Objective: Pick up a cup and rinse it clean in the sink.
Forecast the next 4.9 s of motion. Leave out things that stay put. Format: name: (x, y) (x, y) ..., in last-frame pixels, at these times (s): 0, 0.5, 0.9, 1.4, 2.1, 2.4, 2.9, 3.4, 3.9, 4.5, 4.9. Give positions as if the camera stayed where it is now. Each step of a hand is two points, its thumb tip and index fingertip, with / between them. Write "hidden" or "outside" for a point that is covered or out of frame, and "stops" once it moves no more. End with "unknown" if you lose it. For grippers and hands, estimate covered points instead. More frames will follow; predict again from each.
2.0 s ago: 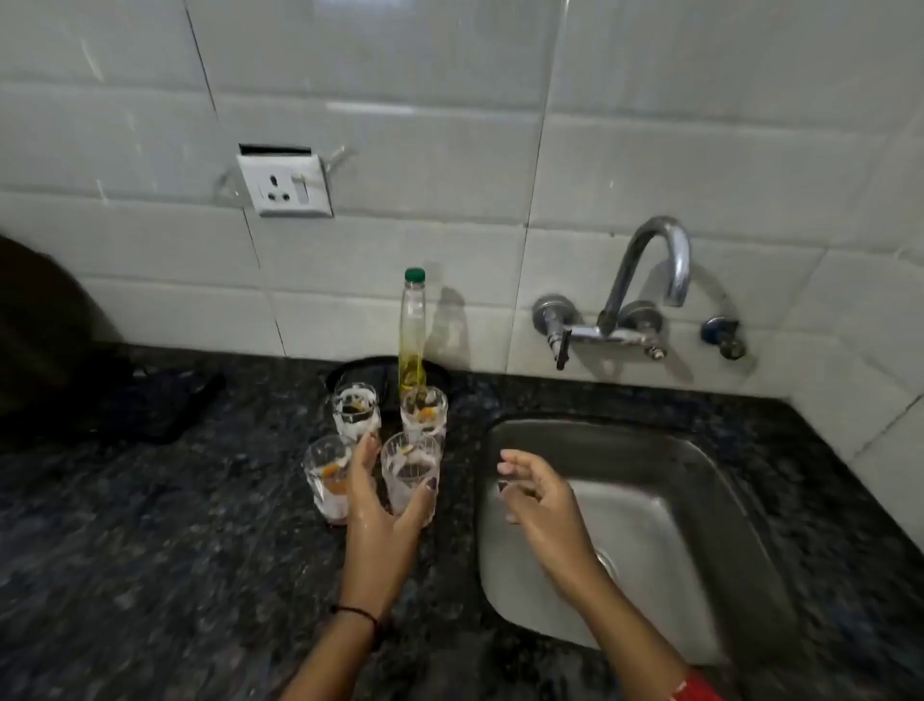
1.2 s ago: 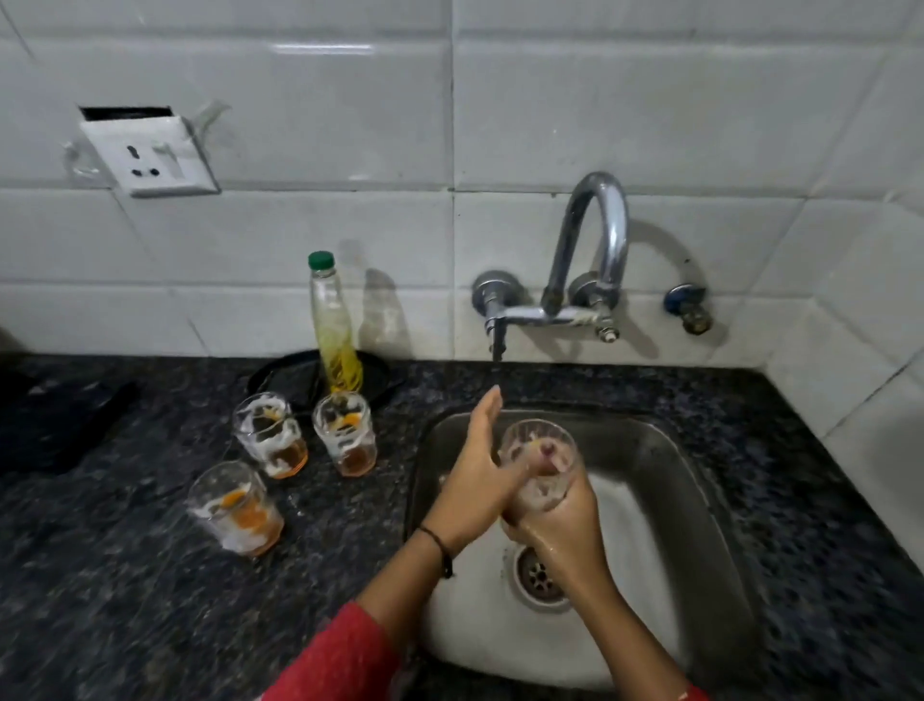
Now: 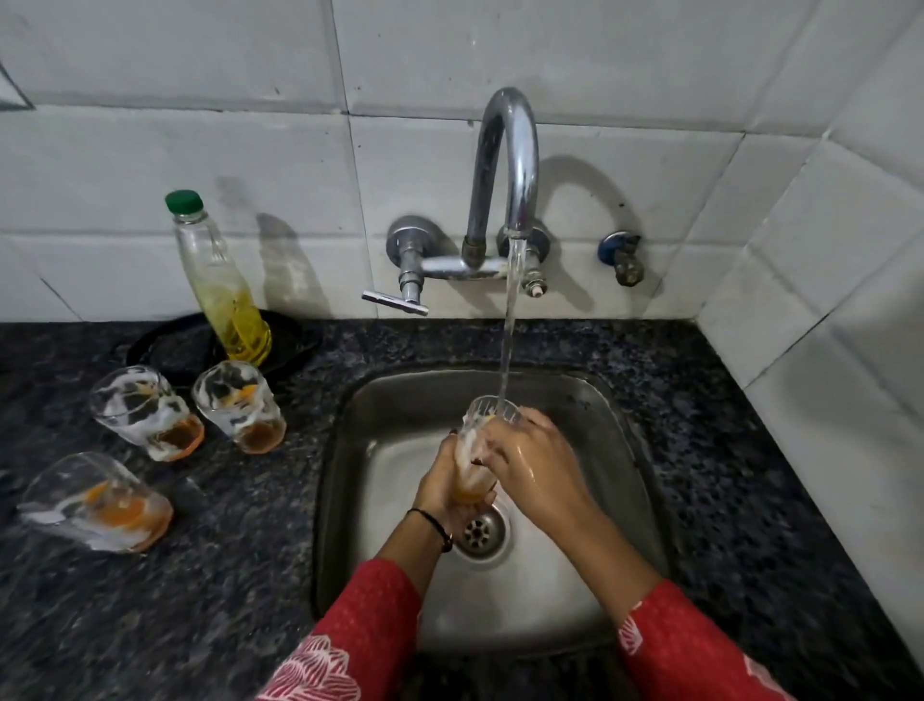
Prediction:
clear ribbed drinking glass: (482, 448) (479, 443) (483, 423) (486, 425) (481, 429) (481, 435) (475, 443) (472, 433) (470, 433) (470, 428) (475, 425)
left hand: (466, 429)/(491, 446) (455, 410)/(482, 430) (463, 397)/(471, 411) (471, 404)/(471, 407) (464, 394)/(488, 416) (456, 398)/(478, 421) (462, 406)/(478, 429) (464, 401)/(480, 423) (454, 392)/(480, 426) (464, 404)/(476, 422) (450, 404)/(489, 420)
right hand: (488, 449)/(483, 444) (480, 472)/(462, 455) (451, 420)/(443, 420) (457, 427)/(442, 415) (472, 439)/(464, 434) (464, 445)/(460, 451) (460, 449)/(446, 439) (457, 430)/(448, 427) (462, 443)/(458, 430) (467, 456)/(449, 434) (471, 440)/(465, 436)

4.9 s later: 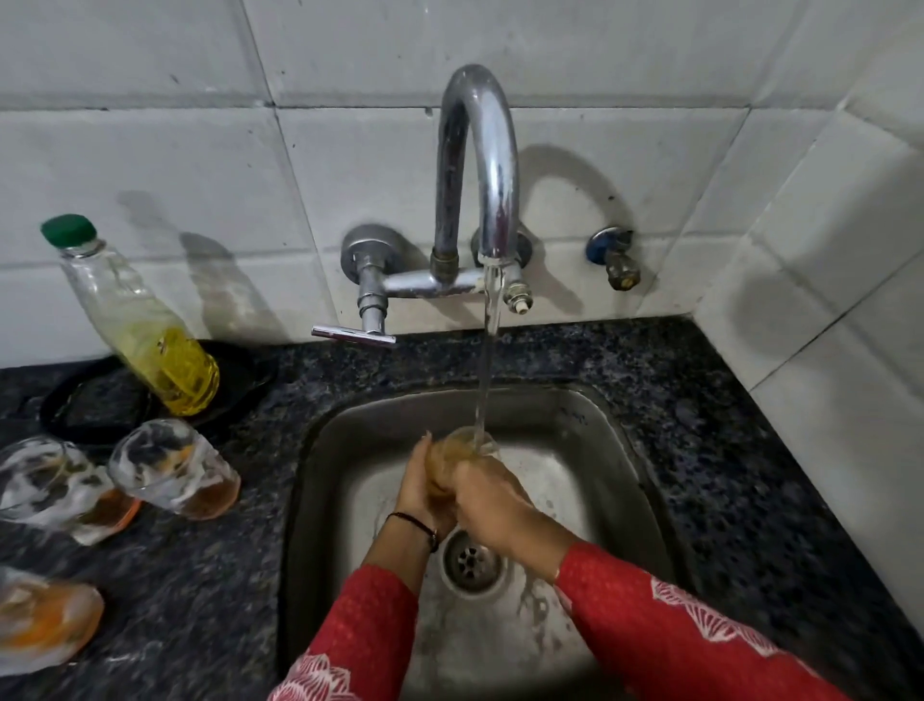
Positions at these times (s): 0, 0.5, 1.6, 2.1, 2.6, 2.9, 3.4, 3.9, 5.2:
clear ribbed drinking glass: (461, 458) (451, 474) (463, 462) (458, 462) (462, 475) (459, 463) (463, 470) (468, 445) (478, 464)
left hand: (431, 434)/(476, 449) (451, 457)/(426, 429) (496, 499)/(461, 442) (495, 489)/(456, 434) (475, 476)/(468, 454) (489, 501)/(449, 439) (480, 480)/(471, 436) (488, 498)/(465, 427) (487, 520)/(482, 438)
right hand: (456, 480)/(450, 473) (491, 496)/(474, 490) (444, 419)/(458, 450) (436, 425)/(453, 455) (457, 413)/(457, 440) (448, 431)/(448, 450) (466, 411)/(462, 440) (449, 448)/(460, 414) (487, 408)/(464, 419)

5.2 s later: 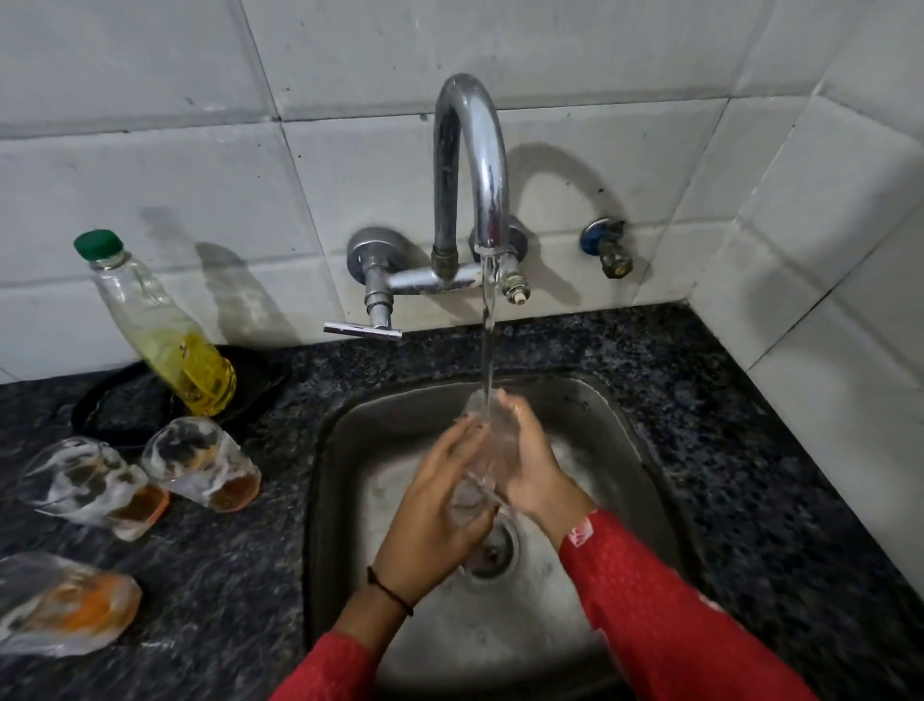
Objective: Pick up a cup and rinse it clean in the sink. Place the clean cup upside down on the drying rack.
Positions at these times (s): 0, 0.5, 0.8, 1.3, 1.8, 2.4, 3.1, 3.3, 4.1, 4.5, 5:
clear ribbed drinking glass: (485, 447) (479, 420) (493, 405) (465, 444) (454, 440) (457, 439) (475, 453) (472, 436) (451, 496) (401, 559) (85, 461)
left hand: (496, 498)/(488, 421) (493, 452)/(489, 425) (492, 425)/(477, 392) (458, 419)/(436, 398) (415, 404)/(429, 416) (427, 427)/(432, 417) (482, 537)/(490, 480) (469, 517)/(418, 411) (424, 423)/(402, 381) (409, 616)/(366, 549) (51, 515)/outside
right hand: (491, 394)/(470, 406) (466, 456)/(468, 375) (476, 437)/(504, 355) (507, 445)/(476, 437) (434, 475)/(424, 445) (502, 410)/(483, 421) (464, 423)/(456, 421) (461, 413)/(487, 373) (471, 446)/(460, 457) (435, 524)/(395, 557) (180, 508)/(158, 384)

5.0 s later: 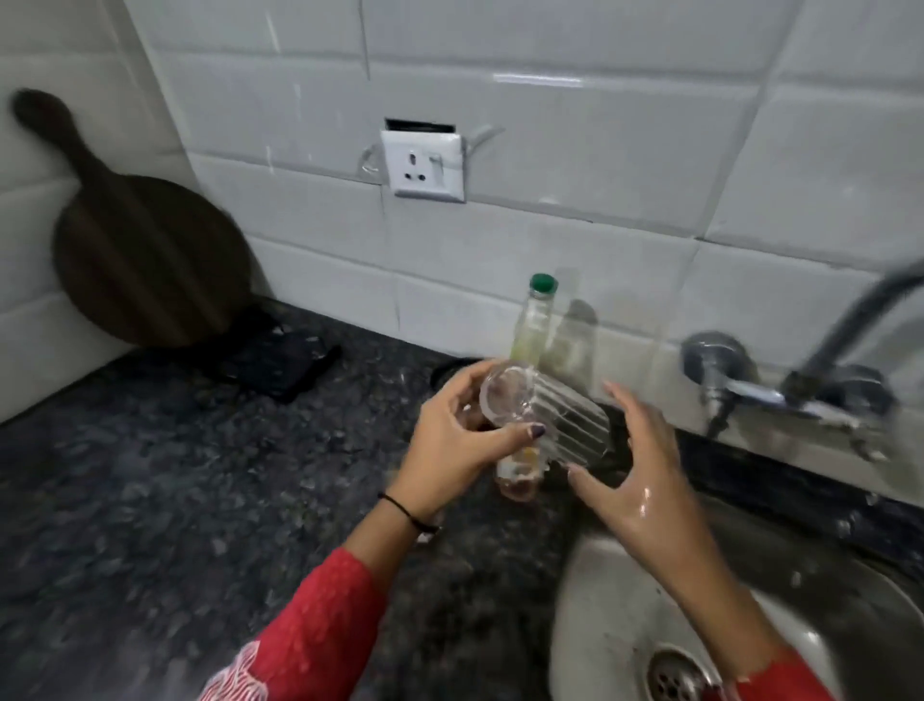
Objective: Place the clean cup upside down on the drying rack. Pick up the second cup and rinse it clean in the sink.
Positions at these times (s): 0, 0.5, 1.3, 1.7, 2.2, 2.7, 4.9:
clear ribbed drinking glass: (546, 413) (291, 262) (269, 293) (271, 302) (271, 302) (271, 302) hidden
clear drinking glass: (411, 489) (411, 489) (411, 489) (411, 489) (450, 503) (754, 585) (725, 568)
chrome tap lever handle: (719, 416) (719, 416) (719, 416) (719, 416) (719, 416) (719, 407) (677, 411)
left hand: (536, 436)/(515, 371) (278, 261)/(270, 232) (258, 297)/(249, 273) (346, 361)/(350, 340) (465, 529)/(456, 463) (746, 414)/(681, 404) (724, 529)/(734, 550)
right hand: (567, 473)/(597, 387) (271, 279)/(295, 248) (268, 307)/(289, 288) (379, 340)/(371, 328) (431, 539)/(463, 477) (711, 598)/(766, 554) (706, 556)/(685, 547)

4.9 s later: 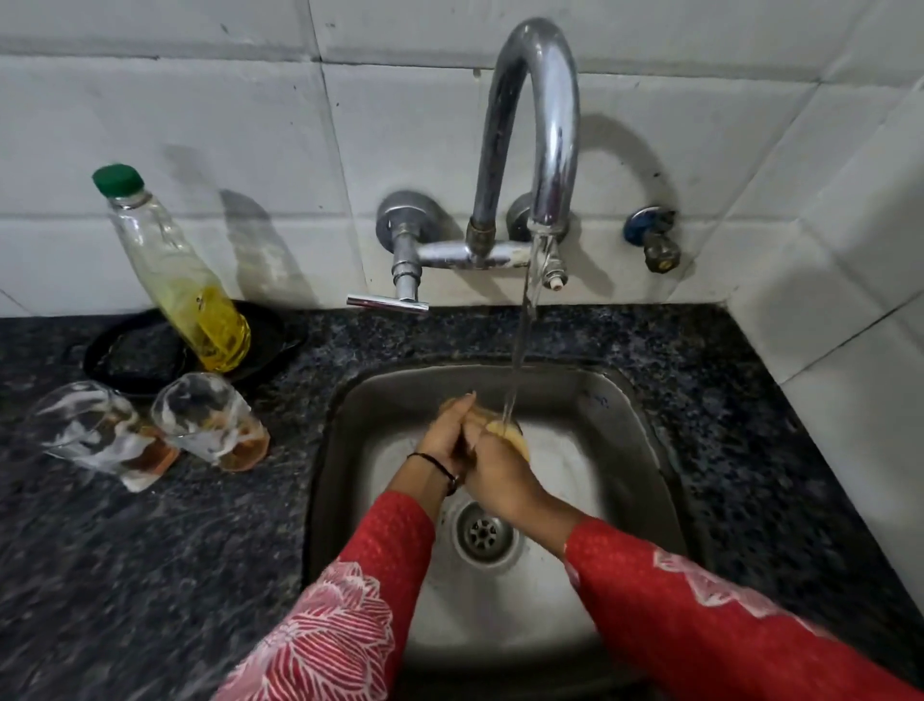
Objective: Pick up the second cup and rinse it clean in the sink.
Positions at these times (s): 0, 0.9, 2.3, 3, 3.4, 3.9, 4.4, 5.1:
clear drinking glass: (488, 431) (490, 427) (479, 427) (476, 437) (480, 438) (512, 453) (479, 439) (497, 440)
left hand: (478, 397)/(487, 414) (475, 388)/(486, 414) (465, 383)/(502, 416) (441, 384)/(487, 423) (441, 402)/(495, 427) (474, 413)/(477, 415) (479, 465)/(478, 421) (529, 475)/(487, 400)
right hand: (458, 437)/(442, 434) (461, 430)/(451, 428) (462, 434)/(441, 426) (491, 464)/(482, 454) (467, 448)/(455, 448) (540, 448)/(524, 441) (503, 401)/(495, 401) (480, 393)/(486, 419)

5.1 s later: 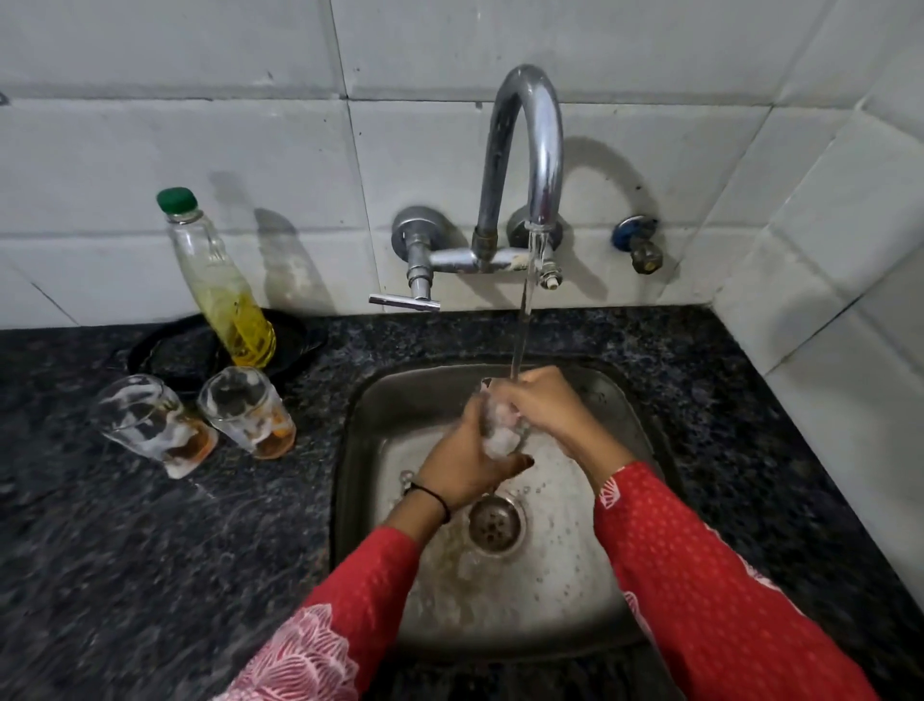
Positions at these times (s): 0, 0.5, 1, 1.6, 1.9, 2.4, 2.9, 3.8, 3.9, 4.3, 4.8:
clear drinking glass: (502, 419) (490, 422) (493, 410) (501, 417) (503, 409) (493, 418) (481, 419) (540, 420) (533, 418) (480, 417) (507, 384)
chrome tap lever handle: (404, 302) (404, 302) (404, 302) (404, 302) (404, 302) (404, 302) (404, 302) (404, 302) (404, 302) (404, 302) (419, 284)
left hand: (533, 451)/(493, 389) (507, 428)/(498, 409) (502, 409)/(506, 402) (522, 453)/(502, 406) (521, 458)/(505, 406) (485, 397)/(477, 380) (495, 467)/(464, 398) (529, 366)/(541, 360) (522, 368)/(537, 362) (425, 365)/(428, 363) (429, 288)/(417, 283)
right hand: (487, 381)/(493, 403) (485, 361)/(484, 386) (492, 353)/(496, 373) (485, 403)/(497, 376) (477, 420)/(515, 352) (522, 404)/(506, 402) (475, 391)/(480, 369) (569, 409)/(528, 412) (560, 402)/(518, 405) (466, 406)/(484, 375) (478, 384)/(517, 340)

